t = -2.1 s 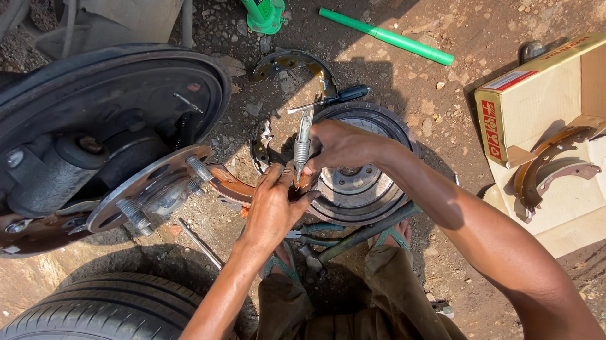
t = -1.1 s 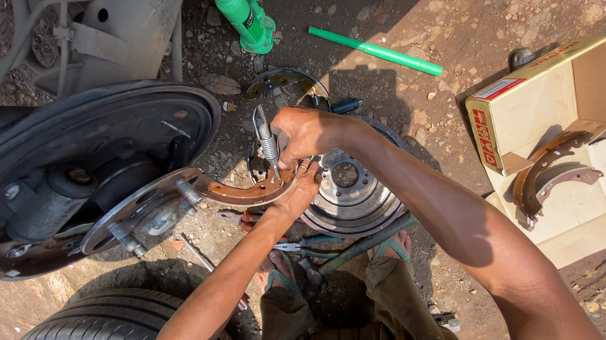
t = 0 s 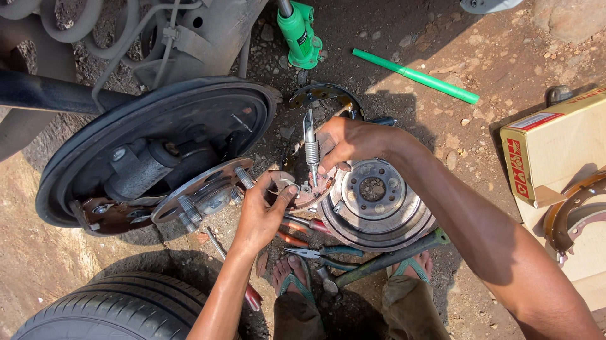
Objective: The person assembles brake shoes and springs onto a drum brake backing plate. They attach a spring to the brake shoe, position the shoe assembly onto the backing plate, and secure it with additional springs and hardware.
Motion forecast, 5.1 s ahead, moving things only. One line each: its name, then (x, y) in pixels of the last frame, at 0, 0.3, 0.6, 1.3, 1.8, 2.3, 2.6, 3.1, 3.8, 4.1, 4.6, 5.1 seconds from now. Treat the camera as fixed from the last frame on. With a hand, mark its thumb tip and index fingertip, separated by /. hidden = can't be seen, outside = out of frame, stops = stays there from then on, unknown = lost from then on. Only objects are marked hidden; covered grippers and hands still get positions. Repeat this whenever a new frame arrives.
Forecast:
left hand: (296, 191)/(294, 183) (295, 187)/(295, 179) (300, 190)/(299, 181) (298, 189)/(301, 177) (296, 191)/(287, 166) (295, 189)/(282, 163) (296, 193)/(298, 166) (299, 195)/(295, 167) (296, 197)/(296, 190) stops
right hand: (319, 177)/(309, 166) (316, 180)/(310, 165) (317, 179)/(311, 171) (299, 172)/(314, 149) (309, 156)/(322, 150) (303, 158)/(305, 150) (305, 159)/(303, 155) (307, 160)/(303, 157) (299, 159)/(300, 159) (300, 160)/(299, 157) (299, 160)/(297, 154) (297, 161)/(303, 161)

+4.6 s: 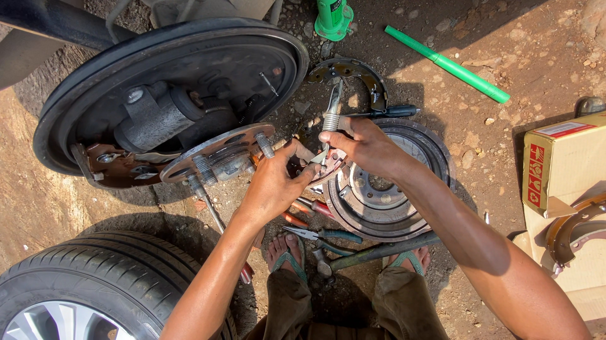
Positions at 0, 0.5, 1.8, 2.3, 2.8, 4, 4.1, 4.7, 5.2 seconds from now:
rust-brown curved brake shoe: (324, 174) (326, 176) (325, 178) (331, 173) (356, 142) (346, 178) (345, 180) (335, 186) (310, 185)
silver adjuster strut with coil spring: (330, 121) (332, 122) (330, 124) (336, 119) (359, 84) (387, 111) (385, 111) (377, 116) (340, 132)
left hand: (313, 174)/(313, 163) (316, 173)/(313, 166) (328, 172)/(323, 170) (331, 165)/(327, 161) (358, 143)/(352, 139) (251, 152)/(227, 140) (246, 154)/(223, 142) (243, 171)/(224, 157) (244, 169)/(230, 152)
right hand: (321, 135)/(317, 129) (320, 136)/(323, 137) (323, 159)/(325, 112) (334, 155)/(337, 110) (366, 134)/(363, 70) (383, 149)/(390, 106) (384, 150)/(389, 110) (374, 153)/(380, 112) (341, 171)/(349, 123)

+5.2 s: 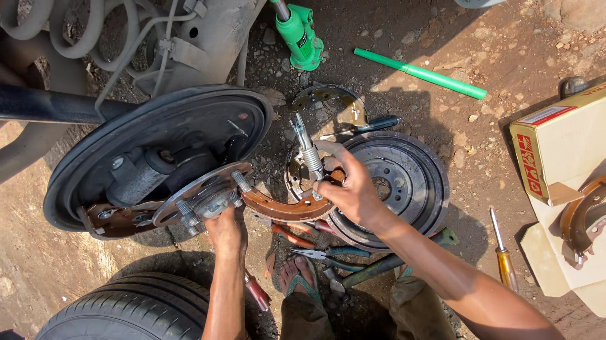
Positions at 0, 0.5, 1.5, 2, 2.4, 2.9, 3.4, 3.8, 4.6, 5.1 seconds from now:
rust-brown curved brake shoe: (292, 211) (294, 205) (248, 170) (224, 174) (211, 178) (267, 144) (280, 128) (234, 138) (188, 159) (183, 155)
silver adjuster strut with coil spring: (312, 158) (315, 153) (247, 159) (190, 178) (184, 185) (243, 150) (252, 131) (202, 161) (166, 188) (158, 191)
left hand: (239, 202)/(224, 190) (237, 199)/(225, 188) (260, 178)/(269, 173) (251, 172)/(257, 162) (252, 171)/(262, 163) (277, 184)/(276, 177) (284, 194)/(275, 181) (282, 188)/(271, 186) (250, 171)/(253, 162) (265, 165)/(268, 162)
right hand: (317, 194)/(319, 149) (321, 186)/(320, 140) (275, 187)/(249, 142) (228, 191)/(192, 153) (218, 188)/(184, 165) (269, 166)/(246, 141) (285, 147)/(266, 125) (237, 176)/(220, 137) (188, 174)/(180, 149) (188, 176)/(180, 142)

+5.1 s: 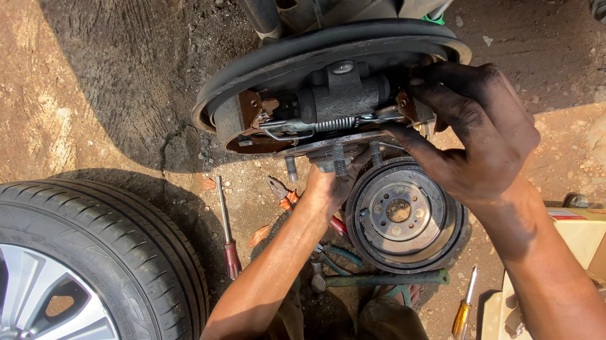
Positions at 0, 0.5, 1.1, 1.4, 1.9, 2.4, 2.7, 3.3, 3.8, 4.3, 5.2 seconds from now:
rust-brown curved brake shoe: (410, 106) (412, 104) (408, 101) (411, 97) (420, 89) (405, 87) (405, 91) (399, 85) stops
silver adjuster strut with coil spring: (332, 125) (332, 126) (328, 124) (331, 119) (337, 115) (335, 110) (327, 116) (333, 110) (334, 110) (335, 109) (331, 115)
left hand: (351, 145)/(355, 143) (350, 143)/(356, 141) (343, 139)/(354, 138) (340, 153)/(348, 147) (322, 171)/(324, 151) (321, 160)/(336, 159) (241, 179)/(246, 167) (275, 150)/(283, 134) (279, 122)/(279, 127) (287, 113)/(281, 125) (294, 130)/(285, 137)
right hand: (388, 129)/(425, 91) (420, 135)/(444, 98) (402, 130)/(425, 94) (403, 129)/(420, 87) (404, 124)/(428, 92) (400, 126)/(423, 100) (401, 128)/(427, 101) (399, 128)/(416, 107) stops

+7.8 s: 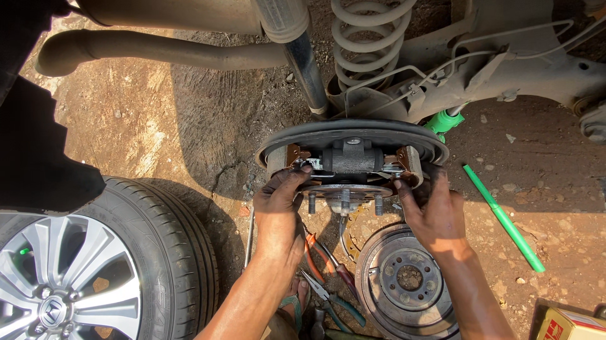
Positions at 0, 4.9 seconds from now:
rust-brown curved brake shoe: (409, 164) (367, 193)
silver adjuster strut with coil spring: (350, 175) (252, 194)
left hand: (311, 173)/(309, 174) (176, 199)/(184, 244)
right hand: (403, 193)/(418, 182) (402, 215)/(395, 205)

